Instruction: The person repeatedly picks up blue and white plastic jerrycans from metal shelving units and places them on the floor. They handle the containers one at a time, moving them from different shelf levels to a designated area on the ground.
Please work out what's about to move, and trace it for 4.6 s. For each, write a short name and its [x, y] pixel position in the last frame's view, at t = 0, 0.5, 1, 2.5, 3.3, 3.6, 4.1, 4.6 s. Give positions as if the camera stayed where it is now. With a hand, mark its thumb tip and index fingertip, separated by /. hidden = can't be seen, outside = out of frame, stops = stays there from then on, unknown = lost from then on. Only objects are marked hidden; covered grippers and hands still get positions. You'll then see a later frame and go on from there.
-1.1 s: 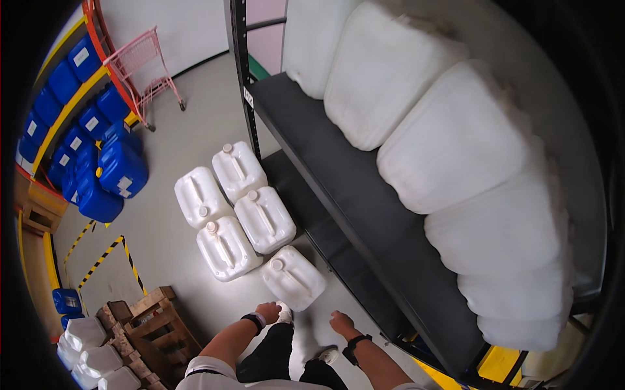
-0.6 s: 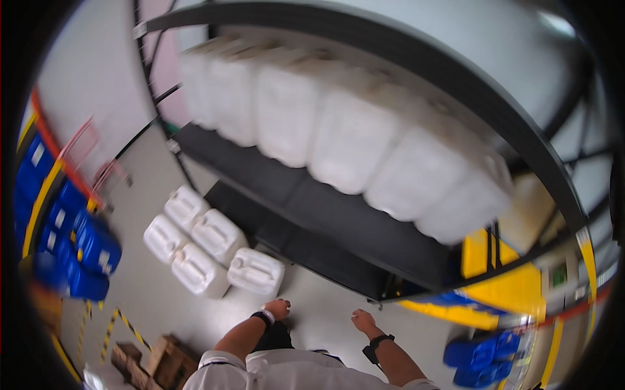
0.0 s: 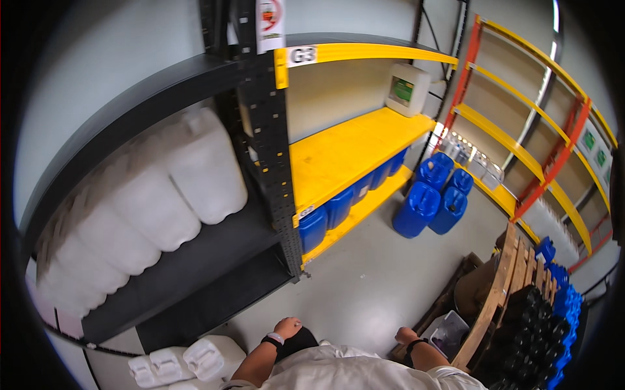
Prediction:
white jerrycan with green label: [407, 90] [407, 90] [407, 90] [416, 98] [419, 96] [418, 88] [405, 106] [416, 200]
left hand: [301, 326]/[300, 321] [336, 274]/[335, 271] [364, 237]/[364, 236] [383, 156]/[381, 155] [400, 117]/[398, 114] [415, 87]/[414, 81] [412, 101]/[410, 90] [433, 206]/[423, 188]
right hand: [398, 336]/[400, 336] [403, 308]/[404, 309] [409, 303]/[410, 305] [423, 75]/[424, 73] [417, 73]/[418, 69] [421, 83]/[420, 78] [417, 100]/[414, 94] [421, 176]/[418, 172]

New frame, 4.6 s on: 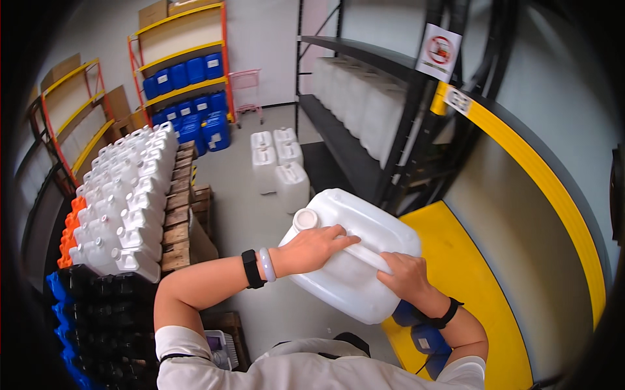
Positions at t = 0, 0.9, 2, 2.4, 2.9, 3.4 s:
white jerrycan with green label: [352, 253] [247, 172] [260, 175] [263, 178] [264, 173] [263, 173]
left hand: [332, 249]/[355, 238] [244, 178]/[247, 175] [259, 183]/[259, 184] [259, 185]/[262, 186] [266, 182]/[267, 183] [254, 184]/[255, 185]
right hand: [382, 269]/[386, 258] [262, 185]/[261, 182] [261, 193]/[264, 193] [263, 193]/[265, 193] [289, 197]/[290, 199] [296, 204]/[299, 207]

